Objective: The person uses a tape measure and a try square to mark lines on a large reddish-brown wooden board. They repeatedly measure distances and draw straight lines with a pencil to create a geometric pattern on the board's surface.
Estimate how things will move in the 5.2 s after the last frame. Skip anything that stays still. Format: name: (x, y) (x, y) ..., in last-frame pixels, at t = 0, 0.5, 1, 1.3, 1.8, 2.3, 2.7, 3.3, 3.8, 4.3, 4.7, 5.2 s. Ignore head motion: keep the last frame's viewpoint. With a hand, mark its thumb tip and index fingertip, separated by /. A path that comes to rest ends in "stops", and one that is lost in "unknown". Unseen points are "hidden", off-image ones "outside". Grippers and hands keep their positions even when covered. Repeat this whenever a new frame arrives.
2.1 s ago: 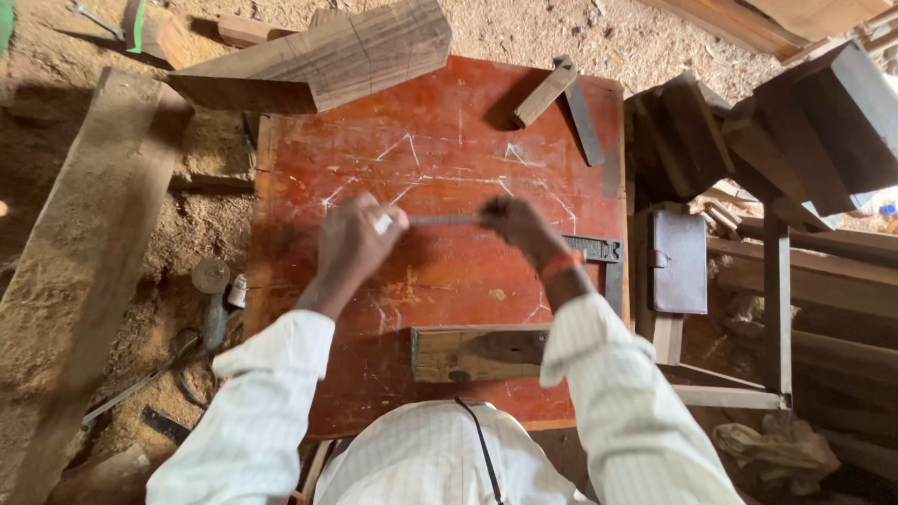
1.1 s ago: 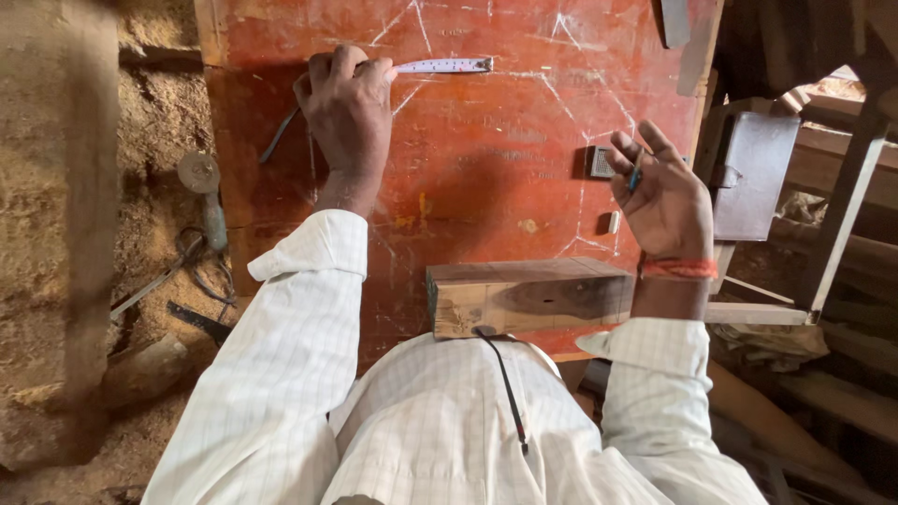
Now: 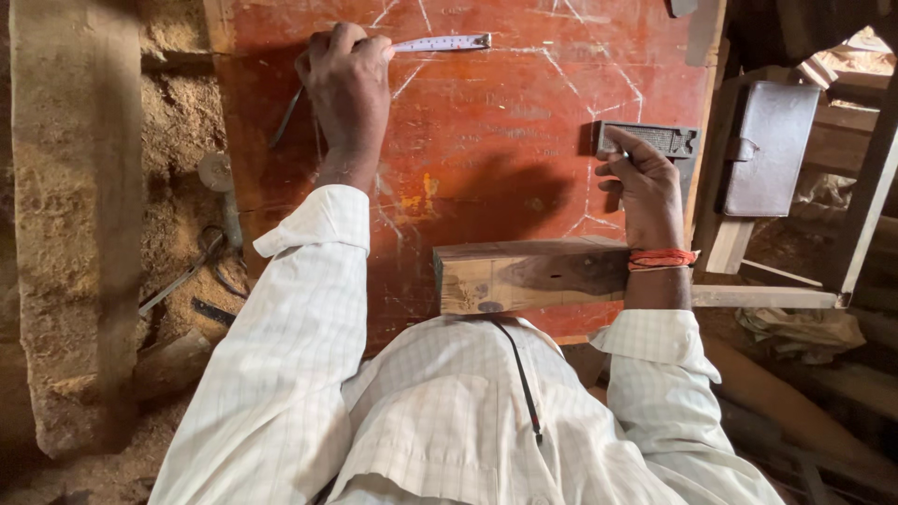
white tape measure: (389, 49) (395, 55) (358, 191) (369, 224) (393, 257) (415, 288) (399, 284) stops
dark metal try square: (683, 160) (683, 160) (683, 160) (683, 160) (683, 160) (683, 160) (683, 160) (683, 160) (690, 156) (696, 140) stops
short wooden block with dark knot: (532, 276) (532, 276) (532, 276) (532, 276) (532, 276) (532, 276) (618, 313) (593, 298) (567, 290) stops
small white chalk piece: (620, 194) (620, 194) (620, 194) (620, 194) (620, 194) (647, 195) (669, 196) hidden hidden (657, 203) stops
left hand: (391, 50)/(384, 45) (399, 49)/(392, 47) (361, 191)/(356, 194) (372, 223)/(367, 229) (386, 275)/(376, 276) (423, 283)/(406, 264) (557, 332)/(534, 282) (597, 331)/(548, 279) (480, 290)/(469, 290) (452, 286)/(443, 283) stops
right hand: (612, 157)/(611, 134) (505, 130)/(501, 112) (526, 70)/(511, 63) (524, 79)/(510, 71) (690, 132)/(695, 105) (648, 211)/(656, 183) (653, 197)/(651, 188) (667, 198)/(707, 162) (663, 192)/(694, 169) (675, 178)/(693, 158) (676, 175)/(696, 157) (676, 172)/(702, 147)

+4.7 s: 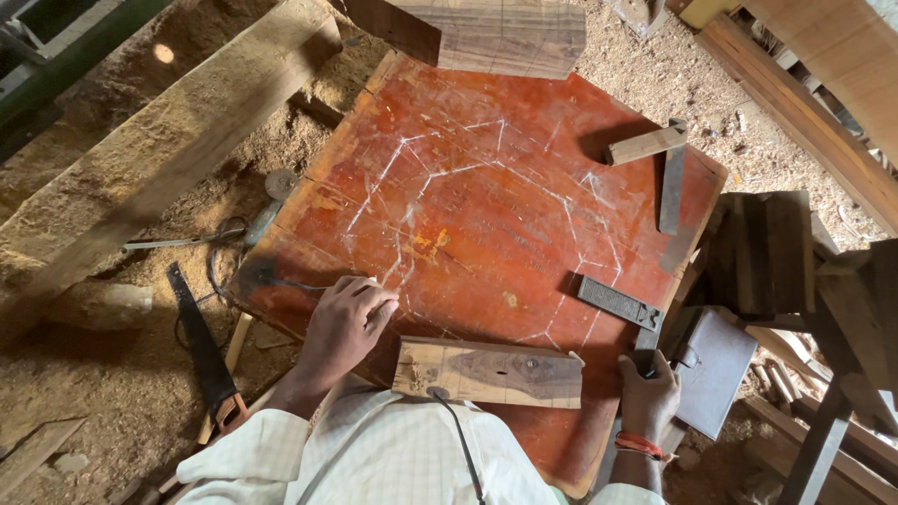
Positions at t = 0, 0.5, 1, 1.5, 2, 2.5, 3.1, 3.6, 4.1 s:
dark metal try square: (647, 337) (646, 334) (625, 217) (452, 154) (446, 139) (448, 138) (446, 140) (450, 140) (451, 126)
left hand: (394, 305)/(391, 297) (394, 307)/(389, 299) (399, 266)/(393, 245) (400, 158)/(387, 117) (389, 138)/(382, 108) (386, 136)/(378, 111) (387, 145)/(380, 115) (392, 147)/(384, 120) (388, 149)/(387, 125)
right hand: (623, 360)/(645, 357) (623, 356)/(651, 349) (607, 255)/(632, 232) (449, 190)/(473, 156) (465, 226)/(485, 211) (471, 227)/(492, 213) (465, 225)/(487, 210) (467, 221)/(488, 205) (474, 116)/(476, 116)

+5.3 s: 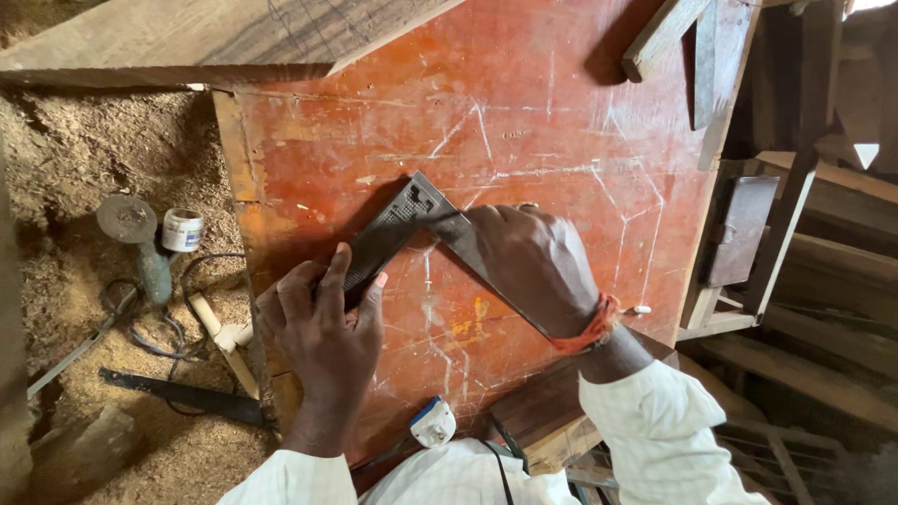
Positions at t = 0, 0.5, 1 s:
dark metal try square: (446, 220) (444, 225) (455, 268)
left hand: (377, 276)/(342, 249) (379, 278)/(346, 250) (385, 304)/(349, 282)
right hand: (480, 226)/(481, 222) (471, 218)/(461, 204) (583, 387)/(571, 373)

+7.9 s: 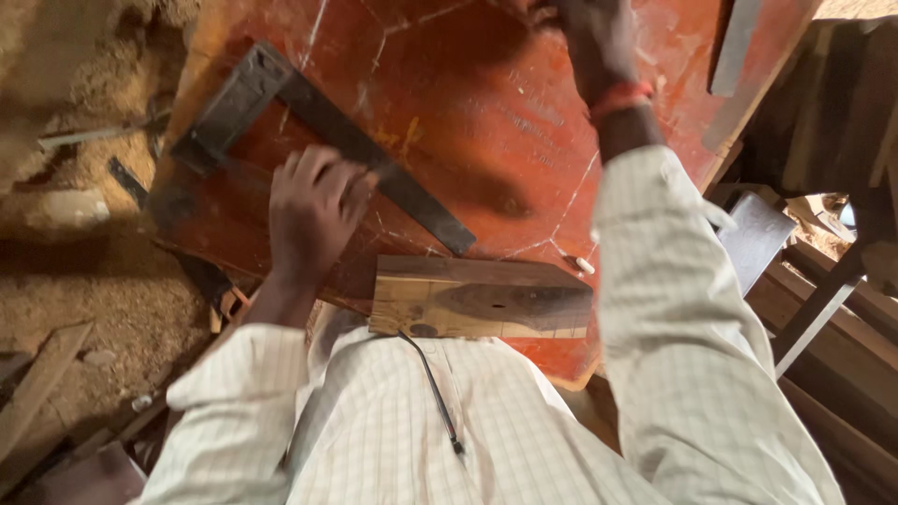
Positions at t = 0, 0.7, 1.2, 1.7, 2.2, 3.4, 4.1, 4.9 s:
dark metal try square: (300, 97) (324, 88) (320, 55) outside outside outside outside outside
pencil: hidden (601, 165) outside outside (504, 90) (501, 90) outside outside
left hand: (372, 174)/(351, 170) (300, 126)/(270, 84) (271, 76)/(225, 28) outside outside outside outside outside

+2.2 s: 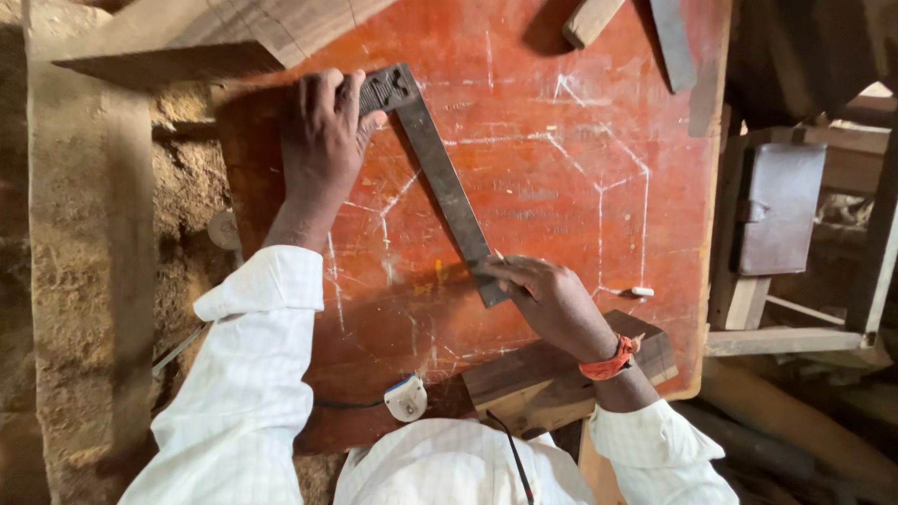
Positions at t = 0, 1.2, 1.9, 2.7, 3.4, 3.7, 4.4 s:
dark metal try square: (417, 123) (423, 125) (409, 120) (410, 118) (409, 124) (402, 121) (306, 300)
pencil: (502, 261) (499, 256) (445, 142) (438, 130) (418, 104) (468, 177) (590, 355)
left hand: (390, 118)/(356, 72) (388, 114)/(353, 72) (378, 114)/(346, 70) (379, 111)/(344, 68) (371, 111)/(338, 71) (368, 110)/(334, 68) (271, 313)/(220, 315)
right hand: (508, 289)/(487, 265) (509, 275)/(500, 265) (454, 148)/(452, 140) (444, 137)/(445, 128) (443, 111)/(438, 113) (528, 243)/(523, 243) (596, 370)/(584, 347)

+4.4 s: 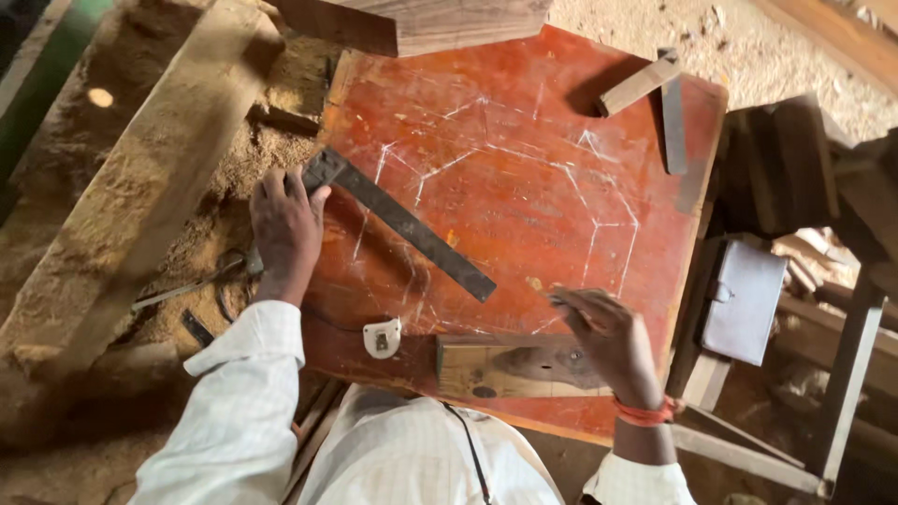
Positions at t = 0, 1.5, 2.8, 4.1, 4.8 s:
white tape measure: (382, 338) (382, 338) (374, 332) (399, 284) (373, 221)
dark metal try square: (359, 187) (391, 167) (368, 289) stops
pencil: (564, 297) (503, 278) hidden (480, 222) (505, 129)
left hand: (329, 186)/(296, 166) (367, 187)/(337, 161) (382, 358)/(347, 325) (395, 294)/(390, 291) (373, 222)/(361, 223)
right hand: (565, 312)/(561, 290) (512, 278)/(509, 272) (530, 345)/(519, 325) (474, 241)/(471, 237) (503, 150)/(498, 139)

